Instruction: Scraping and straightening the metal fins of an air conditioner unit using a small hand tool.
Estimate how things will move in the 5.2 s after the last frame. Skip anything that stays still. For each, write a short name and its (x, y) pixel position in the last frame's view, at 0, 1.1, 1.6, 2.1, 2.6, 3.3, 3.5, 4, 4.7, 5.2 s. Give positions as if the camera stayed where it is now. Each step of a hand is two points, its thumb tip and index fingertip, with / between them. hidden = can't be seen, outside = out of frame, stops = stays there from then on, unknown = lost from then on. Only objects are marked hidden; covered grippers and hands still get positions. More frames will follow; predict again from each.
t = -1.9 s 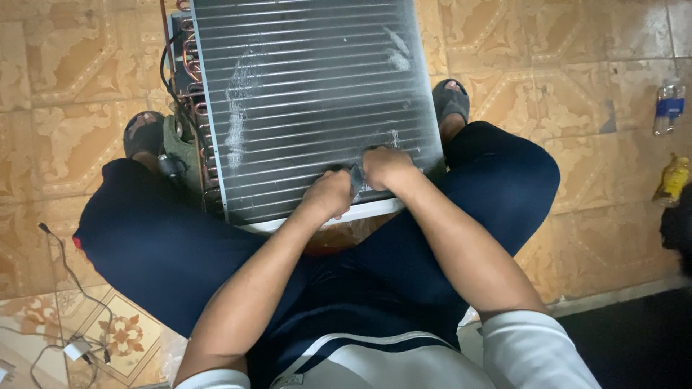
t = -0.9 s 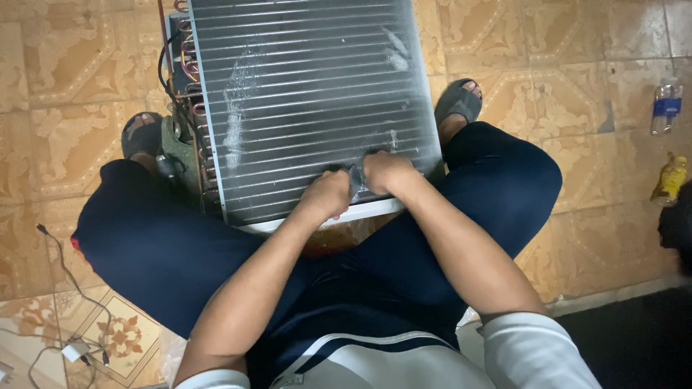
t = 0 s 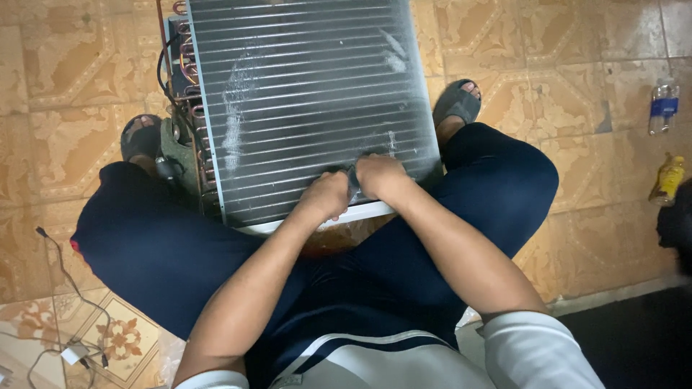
left hand: (343, 200)/(343, 205) (350, 185)/(354, 182) (340, 184)/(342, 177) (343, 188)/(341, 177) (344, 189)/(343, 180) (345, 182)/(349, 174) (344, 181)/(344, 170) (344, 186)/(342, 173) (344, 191)/(343, 185) (344, 190)/(344, 179)
right hand: (373, 182)/(372, 184) (363, 182)/(370, 179) (378, 175)/(379, 174) (374, 178)/(376, 178) (373, 180)/(375, 179) (362, 170)/(371, 169) (369, 171)/(376, 171) (373, 177)/(375, 177) stops

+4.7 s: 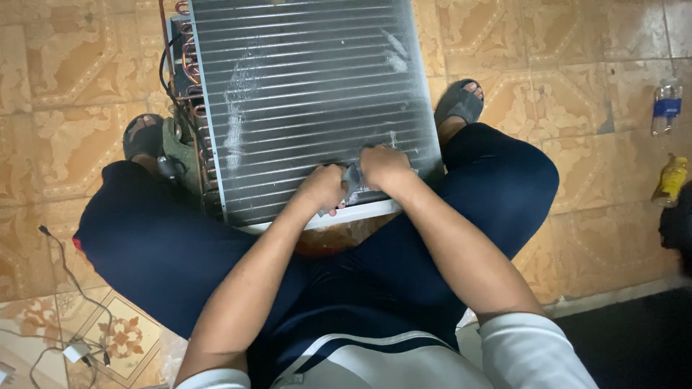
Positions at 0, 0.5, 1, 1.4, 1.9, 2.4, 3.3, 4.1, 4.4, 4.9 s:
small gray scraping tool: (354, 176) (353, 177) (353, 170) (354, 165) (353, 166) (354, 166) (353, 166) (355, 165) (355, 164) (354, 153)
left hand: (345, 190)/(345, 184) (346, 189)/(345, 178) (345, 180)/(346, 170) (342, 174)/(342, 162) (343, 175)/(342, 163) (346, 177)/(343, 165) (345, 178)/(344, 170) (342, 180)/(345, 177) (351, 178)/(352, 180) (350, 164)/(347, 150)
right hand: (377, 177)/(378, 176) (376, 177)/(376, 176) (376, 166)/(376, 165) (379, 160)/(378, 162) (379, 166)/(376, 167) (378, 163)/(377, 165) (377, 166)/(375, 170) (375, 166)/(375, 168) (371, 167)/(372, 167) (373, 148)/(374, 151)

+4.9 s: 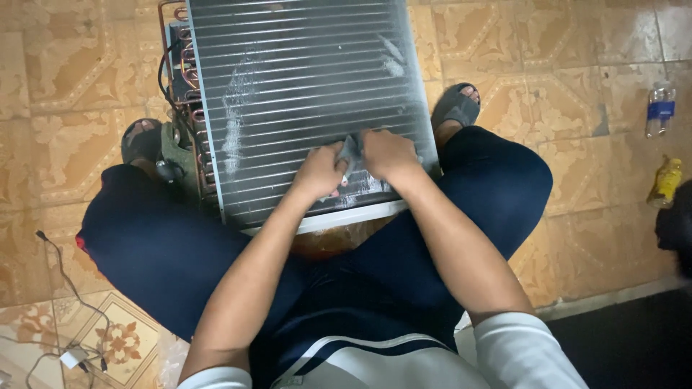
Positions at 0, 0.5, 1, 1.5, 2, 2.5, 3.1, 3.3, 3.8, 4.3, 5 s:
left hand: (347, 166)/(344, 152) (341, 170)/(337, 159) (342, 172)/(338, 161) (341, 172)/(339, 163) (342, 172)/(339, 162) (342, 163)/(343, 150) (346, 178)/(345, 167) stops
right hand: (370, 150)/(371, 152) (370, 147)/(370, 154) (370, 149)/(369, 158) (373, 156)/(370, 162) (372, 161)/(369, 164) (366, 151)/(369, 152) (380, 158)/(377, 161) (379, 161)/(376, 166) stops

